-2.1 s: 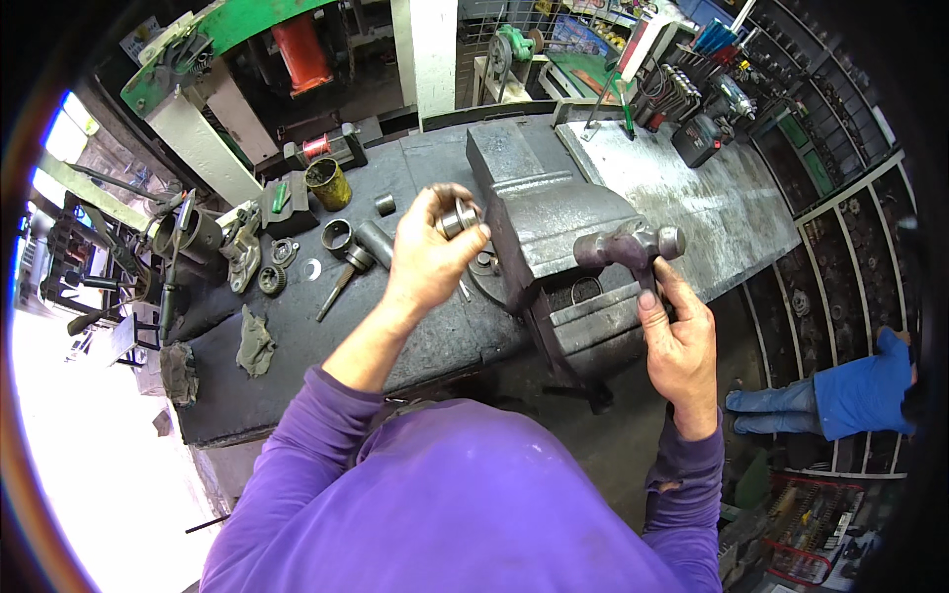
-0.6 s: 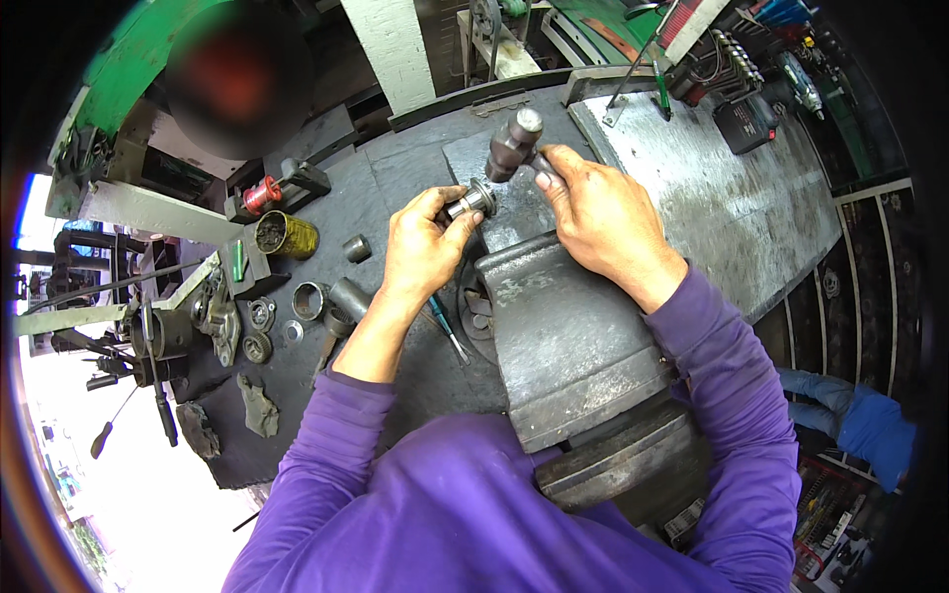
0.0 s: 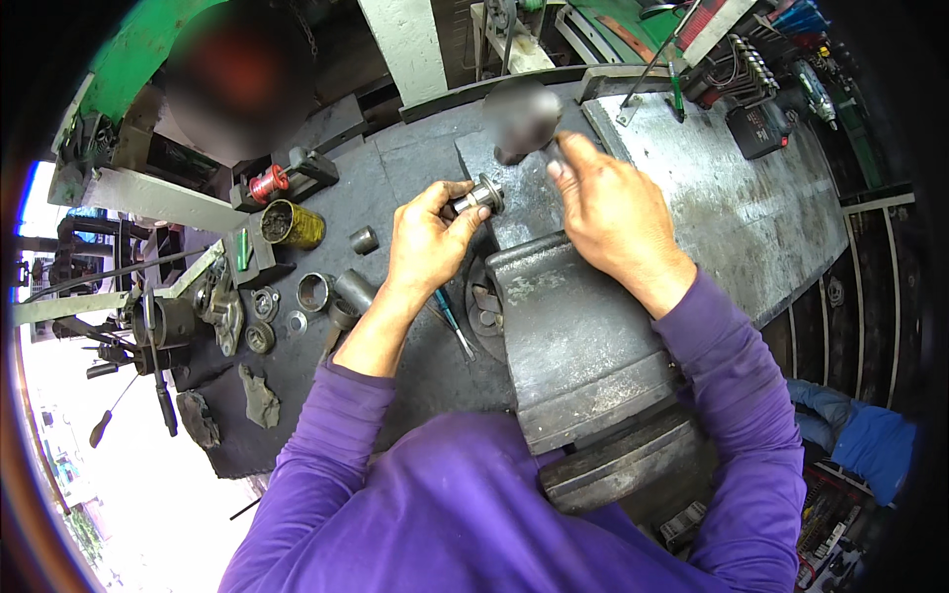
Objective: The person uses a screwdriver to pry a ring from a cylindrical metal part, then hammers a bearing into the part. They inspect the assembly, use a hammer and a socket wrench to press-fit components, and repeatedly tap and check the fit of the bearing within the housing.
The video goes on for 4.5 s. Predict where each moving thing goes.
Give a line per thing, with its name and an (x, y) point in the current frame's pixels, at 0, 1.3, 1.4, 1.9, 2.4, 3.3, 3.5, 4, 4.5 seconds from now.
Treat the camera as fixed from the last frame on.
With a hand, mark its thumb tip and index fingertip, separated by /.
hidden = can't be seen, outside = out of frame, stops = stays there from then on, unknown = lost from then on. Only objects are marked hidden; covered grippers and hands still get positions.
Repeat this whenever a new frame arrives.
ball-peen hammer: (528, 130) (521, 146) (530, 130) (521, 146) (520, 154) (524, 139) (523, 145) (515, 153) (515, 157)
left hand: (481, 213)/(467, 190) (469, 181)/(476, 199) (466, 181)/(477, 201) (462, 182)/(472, 198) (479, 192)/(481, 194) (463, 180)/(474, 204) (458, 180)/(474, 210) (459, 181)/(476, 217) (477, 194)/(474, 188)
right hand: (555, 169)/(566, 154) (552, 175)/(563, 164) (557, 162)/(568, 150) (551, 182)/(557, 158) (552, 185)/(558, 168) (549, 169)/(562, 157) (553, 168)/(565, 159) (546, 186)/(555, 174) (545, 184)/(552, 166)

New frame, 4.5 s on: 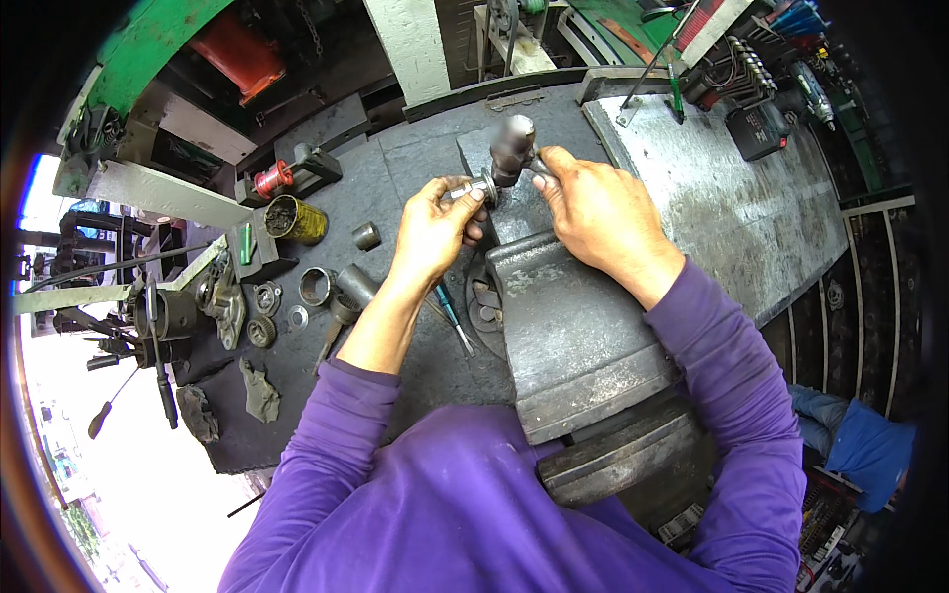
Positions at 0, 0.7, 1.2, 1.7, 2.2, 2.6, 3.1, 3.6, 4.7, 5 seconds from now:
ball-peen hammer: (516, 154) (516, 157) (526, 121) (513, 157) (517, 125) (511, 158) (512, 162) (512, 159) (508, 151) (345, 388)
cylindrical steel sleeve: (469, 191) (474, 197) (474, 193) (467, 188) (474, 192) (477, 191) (477, 195) (472, 195) (430, 217) (319, 315)
round flanged steel cap: (488, 190) (489, 194) (488, 188) (488, 186) (489, 190) (490, 189) (492, 195) (488, 191) (443, 207) (323, 307)
left hand: (479, 191)/(475, 185) (467, 184)/(473, 204) (462, 175)/(477, 203) (475, 184)/(471, 180) (468, 182)/(474, 194) (465, 174)/(475, 194) (468, 180)/(473, 189) (472, 187)/(471, 189) (409, 198)/(434, 214) (291, 322)/(316, 293)
right hand: (545, 180)/(552, 163) (543, 184)/(556, 173) (547, 173)/(560, 163) (545, 183)/(553, 168) (544, 173)/(556, 161) (545, 177)/(558, 166) (544, 190)/(555, 175) (543, 179)/(554, 164) (557, 167)/(565, 144) (467, 309)/(453, 295)

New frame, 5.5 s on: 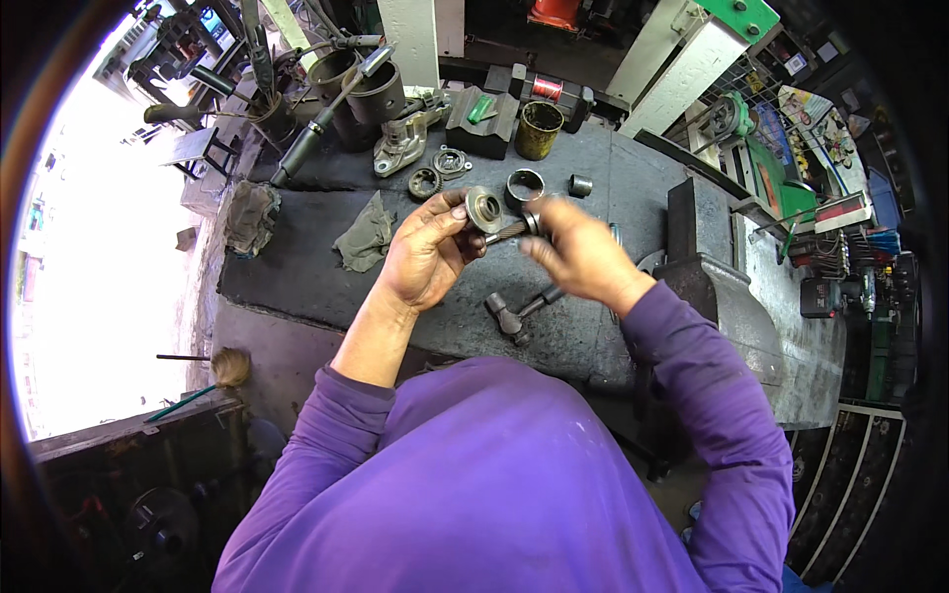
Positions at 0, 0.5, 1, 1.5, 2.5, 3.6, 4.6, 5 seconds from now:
cylindrical steel sleeve: (474, 213) (526, 198) (534, 228) (520, 219) (536, 257) stops
round flanged steel cap: (485, 209) (547, 202) (550, 234) (593, 249) (555, 263) (548, 253) stops
left hand: (458, 209)/(479, 193) (515, 184)/(536, 203) (535, 189)/(553, 211) (506, 191)/(516, 223) (537, 220)/(548, 255) (521, 211)/(539, 243) (517, 220)/(544, 230) (515, 217)/(546, 229)
right hand: (537, 261)/(544, 220) (507, 212)/(543, 182) (514, 245)/(553, 203) (569, 244)/(590, 225) (547, 294)/(565, 230) (563, 297)/(587, 230) (528, 259)/(562, 249) (529, 282)/(568, 230)

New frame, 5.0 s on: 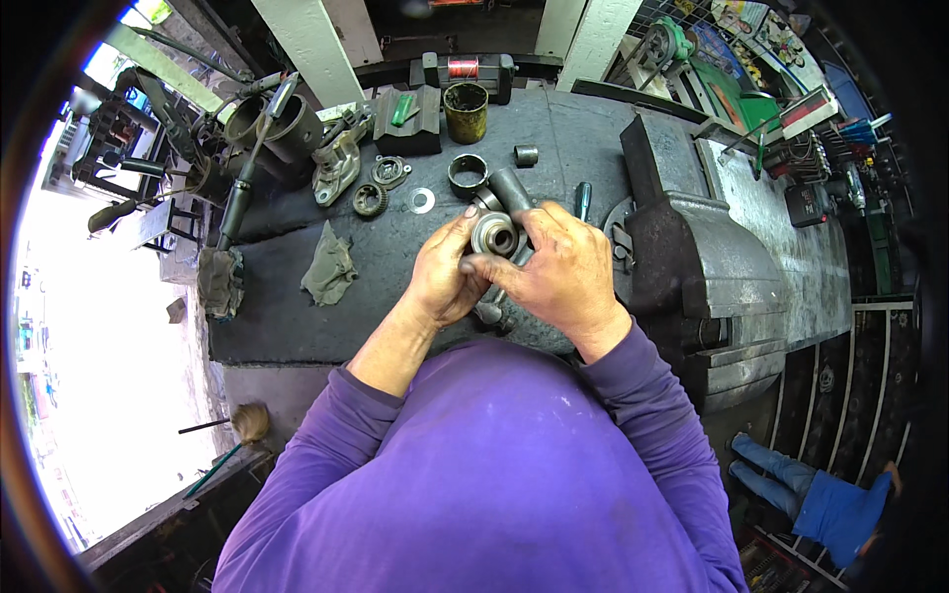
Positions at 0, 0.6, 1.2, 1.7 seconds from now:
cylindrical steel sleeve: (488, 239) (480, 246) (480, 249) (484, 308)
round flanged steel cap: (497, 237) (486, 242) (511, 248) (518, 308)
left hand: (458, 210)/(493, 213) (458, 212)/(488, 218) (490, 268)/(488, 234) (490, 328)/(489, 299)
right hand: (486, 275)/(511, 210) (486, 274)/(493, 214) (509, 261)/(501, 238) (511, 341)/(507, 299)

